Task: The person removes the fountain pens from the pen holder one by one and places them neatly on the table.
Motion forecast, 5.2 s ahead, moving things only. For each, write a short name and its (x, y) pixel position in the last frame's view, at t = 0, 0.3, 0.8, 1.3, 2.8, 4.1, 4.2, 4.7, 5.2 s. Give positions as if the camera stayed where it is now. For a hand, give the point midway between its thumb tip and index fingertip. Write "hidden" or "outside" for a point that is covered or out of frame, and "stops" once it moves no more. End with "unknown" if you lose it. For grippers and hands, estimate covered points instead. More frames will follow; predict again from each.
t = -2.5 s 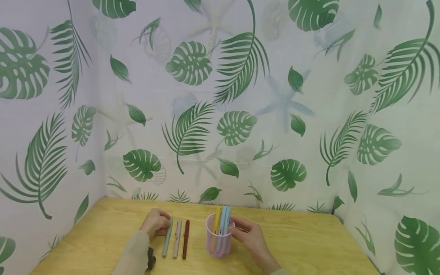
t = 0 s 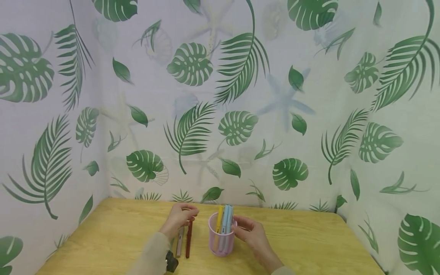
left hand: (207, 204) (212, 202) (221, 198) (229, 196) (238, 204) (236, 205) (235, 205) (234, 206) (228, 194)

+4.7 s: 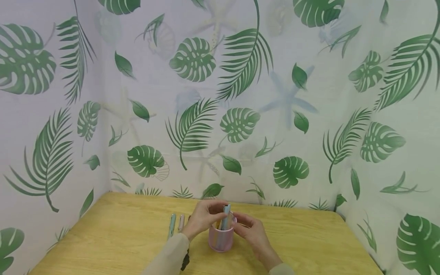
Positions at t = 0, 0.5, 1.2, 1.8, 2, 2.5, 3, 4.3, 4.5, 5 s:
light blue fountain pen: (223, 224) (223, 215) (216, 207) (207, 202) (205, 202) (198, 204) (193, 209) (184, 214) (182, 215) (179, 216)
left hand: (234, 203) (229, 191) (221, 183) (210, 177) (208, 177) (204, 180) (200, 184) (194, 189) (192, 191) (190, 193)

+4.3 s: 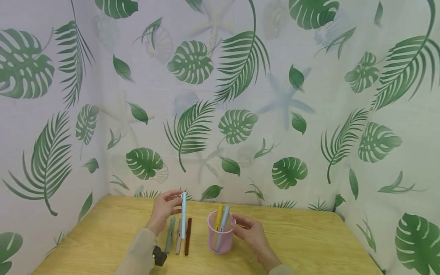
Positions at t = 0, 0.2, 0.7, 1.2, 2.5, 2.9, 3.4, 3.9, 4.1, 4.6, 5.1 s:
light blue fountain pen: (184, 215) (181, 217) (178, 218) (177, 220) (164, 232) (163, 233) (162, 235) (162, 233) stops
left hand: (193, 190) (191, 192) (189, 195) (188, 197) (177, 210) (177, 211) (176, 212) (175, 213) (175, 213) (175, 210) (180, 204)

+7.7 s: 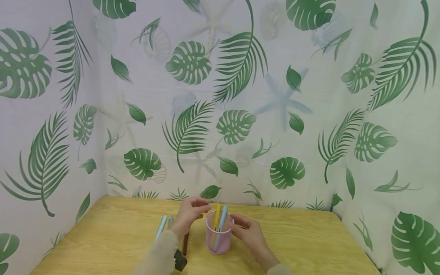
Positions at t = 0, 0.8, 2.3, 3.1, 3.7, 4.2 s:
yellow fountain pen: (216, 225) (216, 225) (214, 218) (211, 209) (206, 205) (195, 209)
left hand: (218, 198) (225, 199) (223, 193) (218, 183) (213, 179) (206, 182)

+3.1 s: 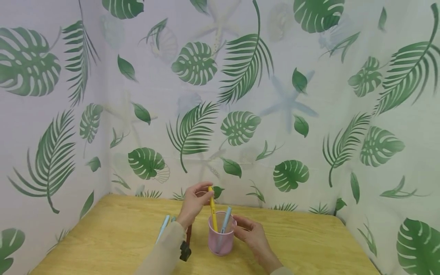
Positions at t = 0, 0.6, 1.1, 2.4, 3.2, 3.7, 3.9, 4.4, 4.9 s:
yellow fountain pen: (214, 210) (209, 206) (198, 209) (168, 221) (165, 222) (157, 227) (155, 230) (151, 231) (152, 233)
left hand: (221, 184) (216, 180) (210, 183) (183, 195) (179, 197) (174, 202) (173, 206) (171, 209) (171, 210)

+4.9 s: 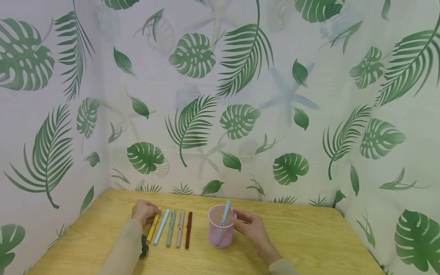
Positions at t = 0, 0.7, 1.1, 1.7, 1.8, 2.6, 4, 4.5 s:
left hand: (171, 204) (171, 205) (171, 203) (178, 197) (180, 197) (195, 193) (216, 188) (226, 190)

